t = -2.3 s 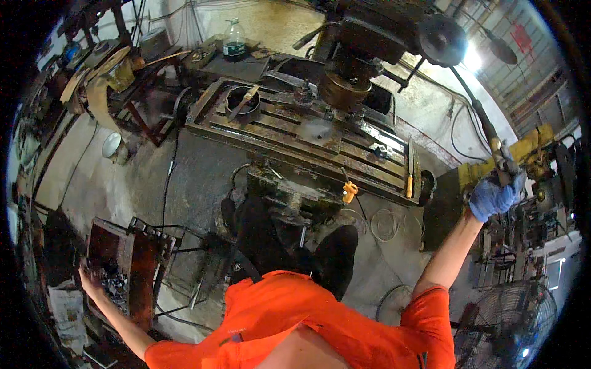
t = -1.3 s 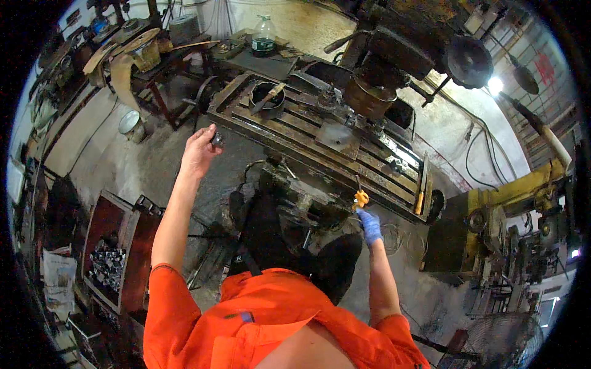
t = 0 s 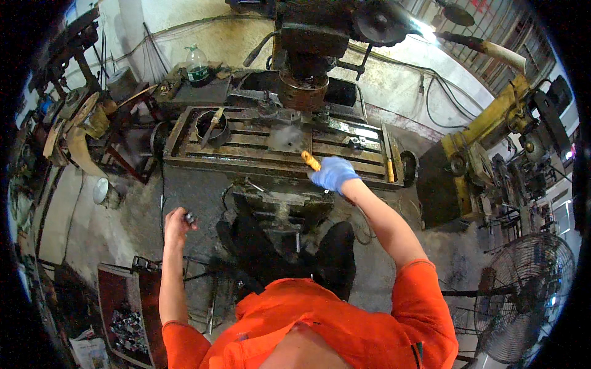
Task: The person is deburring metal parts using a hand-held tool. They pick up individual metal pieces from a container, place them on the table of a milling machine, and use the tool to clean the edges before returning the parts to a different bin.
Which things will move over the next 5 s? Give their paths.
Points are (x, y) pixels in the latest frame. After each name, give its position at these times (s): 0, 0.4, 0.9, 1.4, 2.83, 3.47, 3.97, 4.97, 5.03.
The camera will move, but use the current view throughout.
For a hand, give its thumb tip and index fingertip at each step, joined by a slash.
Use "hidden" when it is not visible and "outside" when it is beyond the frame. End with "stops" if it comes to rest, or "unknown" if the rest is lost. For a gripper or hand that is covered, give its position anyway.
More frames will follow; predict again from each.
yellow air blow gun: (309, 161) (312, 219) (337, 170) (333, 189) stops
wooden-handled oil brush: (212, 126) (212, 126) (212, 126) (212, 126) (212, 126) (216, 121) (282, 117) (214, 113) (212, 116)
long machine feed lever: (478, 44) (478, 44) (478, 44) (478, 44) (443, 93) (444, 94) (446, 96) (434, 105) (434, 105)
small metal block: (189, 219) (260, 189) (288, 134) (295, 125) (291, 118) hidden hidden hidden hidden
left hand: (185, 208)/(188, 212) (259, 181)/(259, 183) (290, 141)/(290, 132) (293, 131)/(294, 123) (289, 123)/(282, 111) (208, 136)/(206, 129) (277, 120)/(276, 117) (207, 124)/(205, 120) (205, 127)/(201, 119)
right hand: (315, 174)/(328, 174) (317, 231)/(335, 228) (332, 180)/(334, 178) (348, 200)/(354, 192) (491, 147)/(471, 137) (489, 148)/(472, 135) (493, 150)/(472, 135) (465, 152)/(451, 151) (467, 156)/(450, 156)

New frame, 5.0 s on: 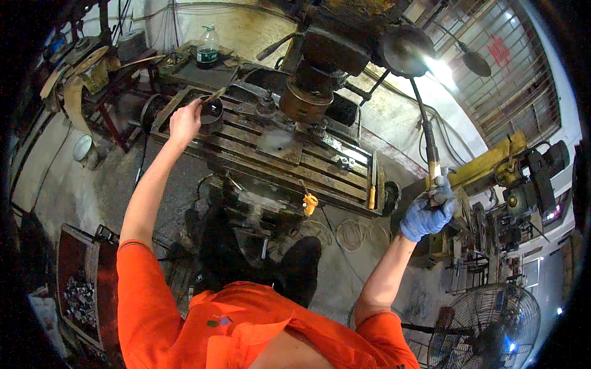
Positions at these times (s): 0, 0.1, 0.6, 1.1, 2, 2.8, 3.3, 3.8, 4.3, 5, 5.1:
yellow air blow gun: (309, 203) (309, 203) (309, 203) (309, 203) (309, 203) (312, 200) (316, 183) (297, 162) (325, 191) (310, 201) (310, 201)
wooden-handled oil brush: (211, 99) (208, 101) (206, 111) stops
long machine feed lever: (430, 143) (430, 144) (431, 140) (449, 141) hidden (490, 104) stops
small metal block: hidden hidden hidden hidden hidden (146, 164) (187, 167) (196, 175) (262, 149) (286, 131) (291, 128)
left hand: (201, 109)/(200, 104) (198, 111)/(197, 103) (168, 130)/(162, 122) (67, 254)/(65, 257) (78, 288)/(77, 285) (137, 162)/(144, 153) (182, 162)/(187, 157) (197, 175)/(196, 165) (263, 156)/(260, 149) (282, 137)/(283, 132) (287, 134)/(287, 129)
right hand: (450, 194)/(436, 190) (451, 198)/(434, 195) (454, 195)/(441, 188) (461, 170)/(472, 176) unknown

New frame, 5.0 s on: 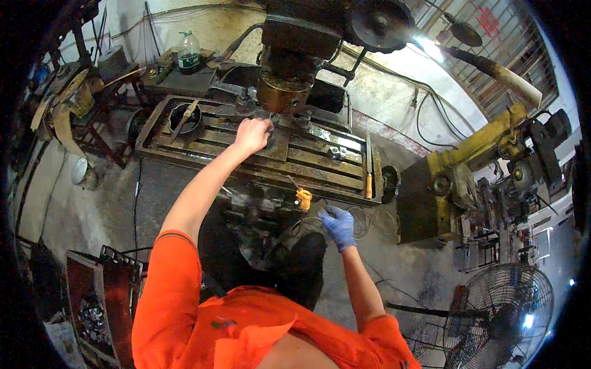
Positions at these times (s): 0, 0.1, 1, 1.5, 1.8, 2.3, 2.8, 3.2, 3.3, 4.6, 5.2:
wooden-handled oil brush: (184, 120) (184, 120) (184, 120) (184, 120) (184, 120) (187, 117) (243, 120) (265, 124) (264, 125) (266, 131) (269, 127)
long machine feed lever: (488, 66) (488, 66) (457, 96) (438, 115) (439, 116) (444, 114) (443, 118) (437, 118) (436, 117) (429, 126) (448, 115)
left hand: (268, 134)/(268, 128) (272, 130)/(272, 125) (271, 126)/(265, 121) (273, 125)/(264, 121) (273, 126)/(264, 122) (186, 127)/(180, 111) (230, 127)/(231, 125) (254, 125)/(252, 121) (253, 126)/(252, 122) (251, 139)/(251, 133) (253, 134)/(252, 129)
right hand: (321, 214)/(328, 209) (332, 217)/(337, 213) (517, 156)/(503, 126) (482, 179)/(462, 163) (482, 174)/(463, 157) (488, 175)/(468, 160) (489, 179)/(467, 165) (479, 185)/(461, 160) (476, 186)/(459, 161) (462, 187)/(441, 166) (487, 164)/(472, 148)

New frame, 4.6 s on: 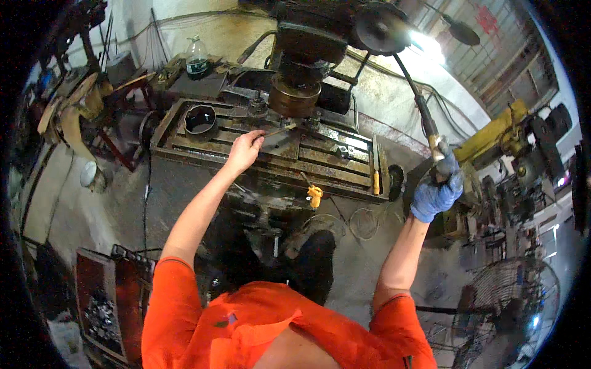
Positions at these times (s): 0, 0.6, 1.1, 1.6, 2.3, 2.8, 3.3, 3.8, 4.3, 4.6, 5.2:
yellow air blow gun: (315, 196) (315, 196) (315, 196) (315, 196) (312, 194) (315, 173) (293, 149) (258, 222) (242, 237) (248, 240) (255, 237)
wooden-handled oil brush: (276, 132) (278, 128) (269, 124) (214, 110) (201, 121) stops
long machine feed lever: (427, 119) (441, 108) (477, 90) (473, 62) stops
left hand: (262, 139)/(262, 133) (264, 135)/(263, 130) (261, 127)/(259, 122) (201, 123)/(200, 116) (184, 141)/(179, 137) (176, 151)/(172, 147) (171, 168)/(166, 163) (221, 201)/(224, 194) (107, 272)/(102, 264) (100, 307)/(97, 312) (97, 304)/(97, 307)
right hand: (460, 174)/(440, 155) (482, 151)/(467, 138) (524, 111)/(512, 93) (421, 180)/(426, 171) (301, 202)/(306, 197) (313, 189)/(326, 183) (294, 162)/(303, 163) (263, 239)/(278, 236) (253, 249)/(259, 242) (259, 252)/(268, 243) (264, 251)/(270, 240)

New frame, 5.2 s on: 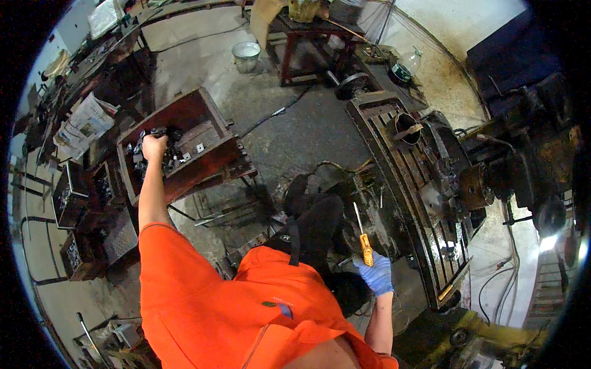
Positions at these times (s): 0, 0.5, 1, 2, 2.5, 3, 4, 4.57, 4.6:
yellow air blow gun: (366, 247) (372, 238) (418, 269) (413, 258) stops
long machine feed lever: (560, 263) (560, 263) (560, 263) (560, 263) (560, 263) hidden (530, 286) (523, 287) (523, 287)
small metal block: (159, 134) (310, 103) (414, 199) (432, 195) (443, 192) (443, 191) (443, 188) hidden hidden
left hand: (163, 137)/(159, 137) (296, 97)/(301, 95) (414, 206)/(414, 199) (428, 196)/(434, 193) (439, 197)/(442, 191) (440, 195)/(438, 187) (439, 191)/(438, 182) (384, 154)/(389, 147) (380, 150)/(384, 143)
right hand: (353, 260)/(362, 257) (358, 251)/(365, 248) (401, 277)/(401, 285) (405, 266)/(407, 267) (434, 302)/(436, 301) unknown

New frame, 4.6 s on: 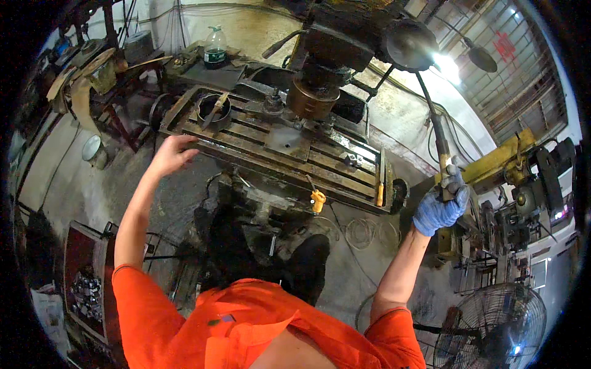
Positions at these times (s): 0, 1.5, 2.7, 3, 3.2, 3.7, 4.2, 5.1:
yellow air blow gun: (318, 199) (318, 199) (325, 199) (340, 196) (375, 188) (312, 146) (301, 192) (319, 198)
long machine feed lever: (440, 135) hidden (491, 109) stops
small metal block: hidden hidden (119, 177) (133, 178) (138, 187) (136, 184) (225, 160) (287, 130)
left hand: (197, 151)/(198, 140) (82, 295)/(74, 297) (108, 173)/(113, 169) (129, 167)/(136, 168) (135, 173)/(138, 180) (140, 181)/(139, 184) (224, 158)/(222, 158) (286, 134)/(286, 127)
right hand: (466, 187)/(451, 189) (478, 167)/(481, 159) (312, 204)/(315, 204) (328, 200)/(332, 200) (354, 198)/(364, 192) (313, 160)/(322, 164) (302, 207)/(316, 210) (322, 204)/(328, 203)

